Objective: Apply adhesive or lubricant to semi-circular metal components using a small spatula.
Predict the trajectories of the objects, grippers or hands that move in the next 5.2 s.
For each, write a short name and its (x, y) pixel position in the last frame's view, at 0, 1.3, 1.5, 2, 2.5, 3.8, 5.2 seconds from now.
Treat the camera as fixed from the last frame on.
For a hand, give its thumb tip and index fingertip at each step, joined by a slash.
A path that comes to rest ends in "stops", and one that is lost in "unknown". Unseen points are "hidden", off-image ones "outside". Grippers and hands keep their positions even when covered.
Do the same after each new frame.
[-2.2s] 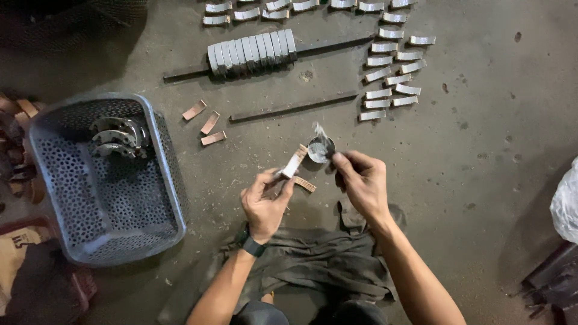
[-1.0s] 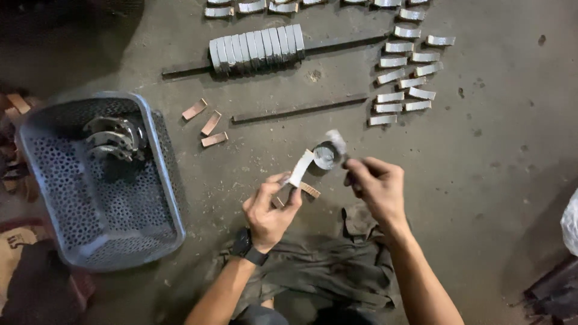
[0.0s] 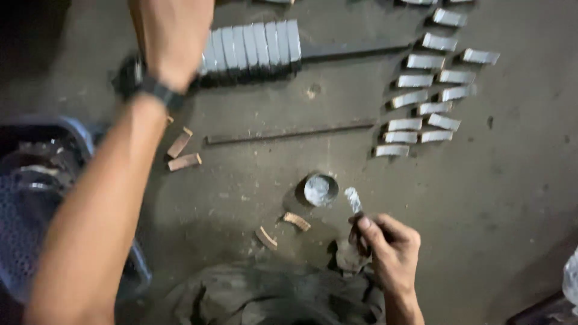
small metal spatula: (356, 206) (325, 254) (317, 257) (303, 265) (314, 271) (320, 265) (309, 262)
curved brown brake lining: (266, 237) (256, 260) (270, 263) (289, 273) (291, 278) (291, 283) (284, 246)
left hand: outside/(194, 12) (246, 271)/(239, 261) (256, 277)/(254, 266) (286, 292)/(264, 296) (289, 294)/(266, 309) (280, 290)/(272, 284) (278, 262)/(260, 261)
right hand: (363, 222)/(357, 229) (338, 271)/(327, 273) (334, 276)/(325, 281) (319, 279)/(312, 285) (326, 289)/(327, 280) (337, 285)/(339, 275) (318, 274)/(324, 264)

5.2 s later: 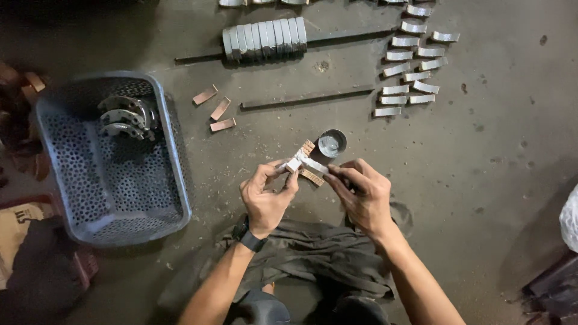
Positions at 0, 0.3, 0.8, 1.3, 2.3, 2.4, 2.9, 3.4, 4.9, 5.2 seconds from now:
small metal spatula: (320, 168) (319, 169) (318, 172) (324, 158) (338, 166) (340, 167) (339, 173) (351, 150) (348, 138) (350, 140)
curved brown brake lining: (300, 157) (304, 158) (302, 156) (305, 162) (230, 72) (205, 27) outside hidden hidden hidden
left hand: (295, 174)/(282, 171) (300, 174)/(286, 171) (298, 174)/(282, 173) (303, 181)/(287, 181) (222, 82)/(216, 72) (197, 38)/(192, 34) outside unknown
right hand: (328, 178)/(331, 167) (334, 172)/(329, 181) (332, 179)/(331, 179) (336, 167)/(337, 177) (349, 177)/(343, 187) (351, 178)/(345, 188) (351, 182)/(347, 191) (362, 160)/(361, 167) (356, 149)/(353, 153) (358, 151)/(360, 147)

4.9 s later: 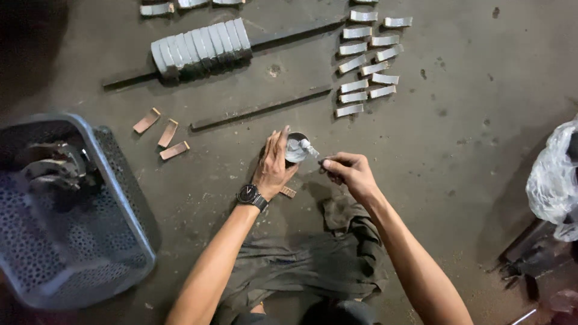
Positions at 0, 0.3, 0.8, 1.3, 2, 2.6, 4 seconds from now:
small metal spatula: (314, 153) (316, 158) (326, 159) (296, 206) (302, 191) (299, 189) (291, 193)
curved brown brake lining: (287, 191) (287, 191) (277, 186) (286, 200) (282, 202) (286, 210) (268, 195)
left hand: (301, 167)/(286, 129) (269, 173)/(257, 158) (270, 194)/(265, 186) (284, 221)/(265, 225) (285, 218)/(270, 226) (275, 202)/(282, 186) (270, 214)/(253, 215)
right hand: (324, 165)/(322, 168) (326, 170)/(328, 164) (337, 174)/(333, 179) (313, 216)/(307, 224) (315, 203)/(315, 200) (313, 197)/(308, 187) (304, 203)/(304, 210)

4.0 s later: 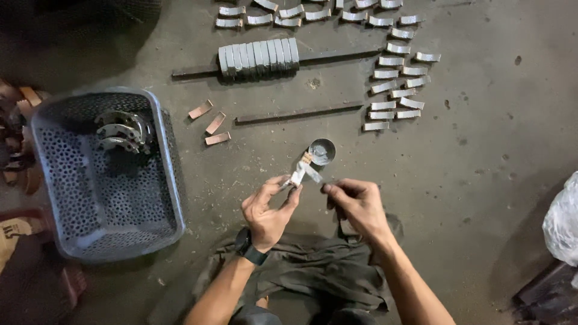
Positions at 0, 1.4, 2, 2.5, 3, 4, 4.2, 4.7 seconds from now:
small metal spatula: (317, 178) (344, 170) (337, 163) (330, 177) (355, 179) (356, 199) (351, 218) (354, 210)
curved brown brake lining: (301, 169) hidden hidden outside stops
semi-circular metal brake shoe: (118, 144) (118, 144) (116, 147) (115, 149) (169, 184) (329, 192) (330, 192) (338, 201)
left hand: (299, 189)/(285, 186) outside (122, 75)/(111, 61) (139, 149)/(118, 150) (182, 209)/(185, 197) (331, 223)/(326, 211) (333, 224)/(325, 211) (335, 234)/(324, 218)
right hand: (328, 187)/(326, 195) (353, 180)/(350, 184) (348, 176)/(343, 178) (342, 192)/(339, 189) (364, 193)/(372, 182) (376, 213)/(372, 210) (375, 228)/(375, 219) (376, 221)/(374, 211)

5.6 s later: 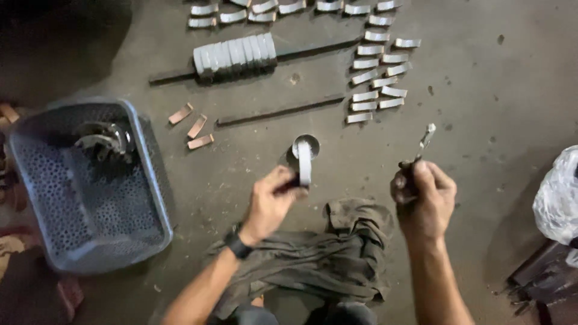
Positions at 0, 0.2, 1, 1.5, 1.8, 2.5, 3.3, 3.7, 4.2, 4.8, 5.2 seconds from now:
small metal spatula: (424, 144) (402, 153) (338, 141) (304, 159) (323, 165) (316, 207) (321, 211) (329, 199) (367, 163) (392, 163) (376, 155)
semi-circular metal brake shoe: (304, 164) (310, 112) (334, 95) stops
semi-circular metal brake shoe: (98, 142) (98, 142) (98, 142) (95, 143) (107, 169) (302, 190) (302, 194) (310, 207) (318, 212) (317, 95) (321, 94)
left hand: (304, 192)/(300, 181) (313, 131)/(311, 131) (267, 127)/(258, 123) (121, 143)/(102, 145) (112, 185)/(122, 183) (303, 225)/(299, 214) (302, 226)/(294, 212) (301, 237)/(298, 219) (309, 240)/(307, 223) (318, 112)/(312, 99) (320, 115)/(317, 114)
right hand: (408, 168)/(395, 173) (400, 171)/(388, 171) (347, 157)/(345, 155) (315, 175)/(319, 166) (334, 182)/(340, 173) (337, 212)/(335, 215) (342, 218)/(342, 210) (350, 209)/(349, 205) (374, 181)/(368, 191) (394, 176)/(382, 182) (379, 170)/(367, 176)

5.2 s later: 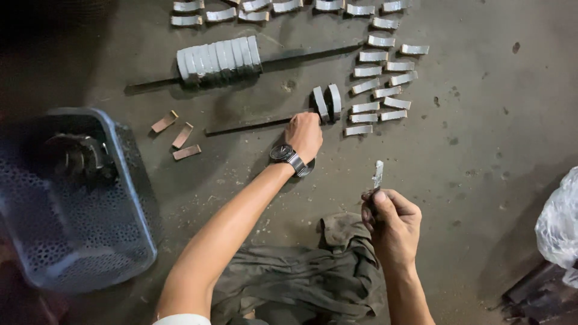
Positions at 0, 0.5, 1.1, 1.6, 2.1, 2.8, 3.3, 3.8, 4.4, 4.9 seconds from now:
small metal spatula: (377, 178) (299, 187) (326, 190) (316, 237) (309, 235) (308, 244) (322, 226) (376, 178) (356, 178) (306, 193)
semi-circular metal brake shoe: (69, 140) (69, 140) (42, 156) (278, 229) (280, 236) (284, 246) (299, 250) (296, 118) (307, 109) (307, 109)
left hand: (318, 124)/(315, 123) (99, 164)/(94, 169) (67, 170)/(69, 166) (286, 259)/(274, 242) (286, 267)/(279, 251) (288, 274)/(280, 255) (284, 272)/(286, 254) (296, 139)/(292, 135) (292, 145)/(292, 138) (94, 179)/(79, 167)
right hand: (380, 195)/(367, 199) (310, 204)/(313, 196) (336, 208)/(343, 197) (340, 252)/(338, 241) (329, 247)/(326, 243) (330, 256)/(332, 247) (341, 236)/(343, 238) (379, 195)/(367, 198) (362, 194)/(356, 197) (318, 209)/(319, 200)

